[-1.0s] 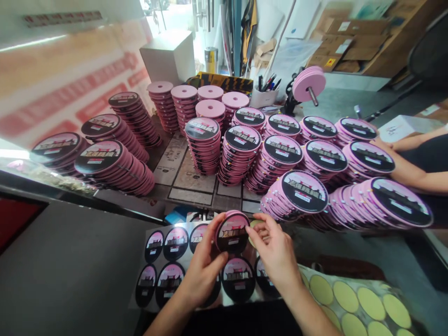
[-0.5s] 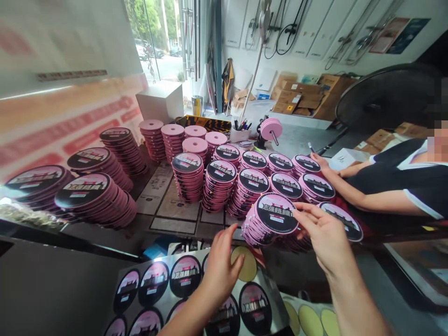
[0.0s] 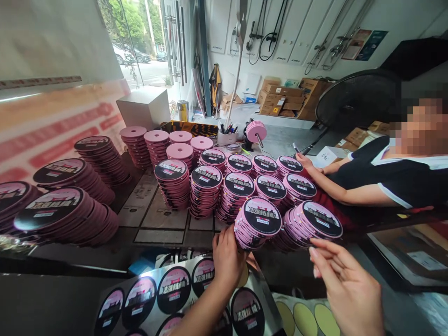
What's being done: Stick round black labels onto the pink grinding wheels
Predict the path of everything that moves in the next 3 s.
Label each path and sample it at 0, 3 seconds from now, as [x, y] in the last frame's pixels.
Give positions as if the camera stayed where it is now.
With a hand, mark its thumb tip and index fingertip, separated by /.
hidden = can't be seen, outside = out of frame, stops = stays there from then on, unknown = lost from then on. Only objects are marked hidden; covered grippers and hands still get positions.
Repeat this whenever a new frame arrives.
stack of labeled pink wheels: [174, 185] [155, 194]
left hand: [240, 248]/[237, 227] [169, 212]/[142, 198]
right hand: [309, 248]/[309, 242] [176, 244]/[181, 225]

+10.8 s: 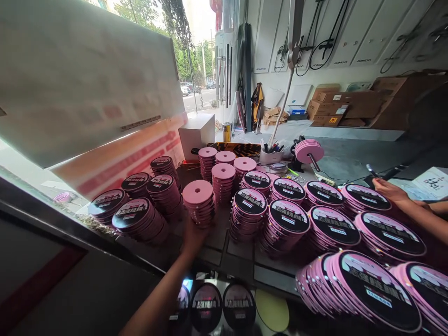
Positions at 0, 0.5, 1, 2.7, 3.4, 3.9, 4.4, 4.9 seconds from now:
stack of plain pink wheels: [200, 203] [217, 237] [219, 231] [225, 239] stops
sheet of round black labels: [224, 315] [224, 315] [224, 315] outside outside stops
round black label: hidden hidden outside hidden [275, 317] [223, 230] [248, 330] outside
pink grinding wheel: [197, 191] [216, 229] [221, 227] [215, 233] [215, 233] [214, 239] [240, 335] outside
left hand: [213, 225]/[202, 208] [215, 265]/[215, 246] [209, 259]/[204, 231] [258, 321]/[261, 300] [223, 270]/[203, 232] [208, 267]/[204, 224] outside/[229, 290] outside/[238, 300]

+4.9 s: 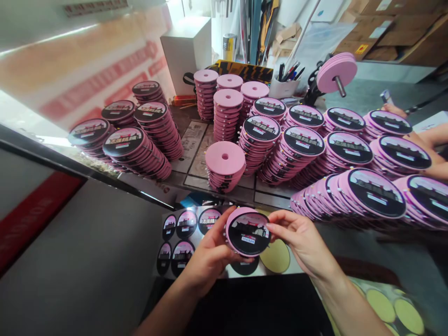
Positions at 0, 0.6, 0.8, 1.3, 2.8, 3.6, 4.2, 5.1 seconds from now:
sheet of round black labels: [217, 243] [217, 243] [217, 243] [217, 243] [217, 243] [227, 246] [228, 246] [227, 256]
round black label: [249, 233] [248, 234] [247, 233] [248, 233] [257, 191] stops
pink grinding wheel: [246, 231] [246, 230] [246, 230] [247, 230] [257, 193] stops
round black label: [236, 221] [236, 221] [236, 221] [236, 221] [236, 221] [236, 221] [265, 226] [263, 229]
left hand: [241, 258]/[237, 209] [242, 250]/[236, 209] [242, 248]/[235, 209] [242, 250]/[235, 208] [241, 226]/[243, 209] [265, 231]/[269, 212] [266, 232]/[267, 212] [245, 210]/[245, 209]
right hand: [266, 226]/[267, 222] [264, 225]/[267, 223] [264, 225]/[267, 223] [264, 226]/[266, 223] [269, 187]/[268, 187] [276, 221]/[275, 216] [276, 216]/[272, 216] [277, 225]/[271, 224]

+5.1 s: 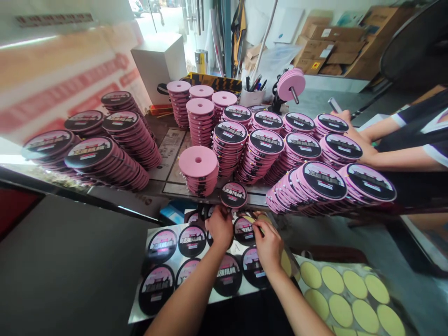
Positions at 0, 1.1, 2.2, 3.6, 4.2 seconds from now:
sheet of round black labels: [210, 263] [219, 273] [210, 276] [208, 273] [209, 268]
round black label: [245, 231] [243, 241] [234, 243] [233, 238] [241, 250]
left hand: [227, 214]/[227, 213] [200, 217]/[198, 211] unknown
right hand: [256, 225]/[252, 225] [252, 238]/[248, 239] [244, 242]/[241, 244] [244, 239]/[241, 242] [252, 245]/[247, 249]

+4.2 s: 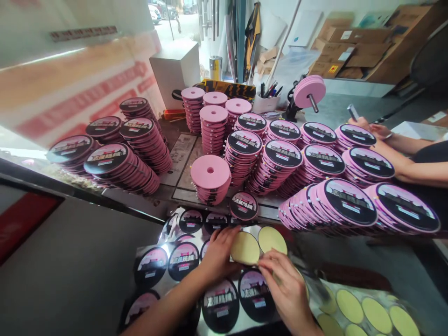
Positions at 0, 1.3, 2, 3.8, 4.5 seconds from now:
sheet of round black labels: [217, 280] [208, 281] [208, 281] [208, 281] [213, 256]
round black label: [253, 267] [225, 229] [229, 235] [246, 201] [246, 201]
pink grinding wheel: [210, 171] [221, 230] [226, 234] [245, 203] [245, 203]
left hand: [243, 269]/[244, 229] [208, 247]/[205, 210] [218, 255]/[212, 216] [225, 242]/[233, 228] [266, 264]/[270, 236]
right hand: [265, 263]/[260, 266] [233, 224]/[239, 218] [239, 230]/[244, 225] unknown

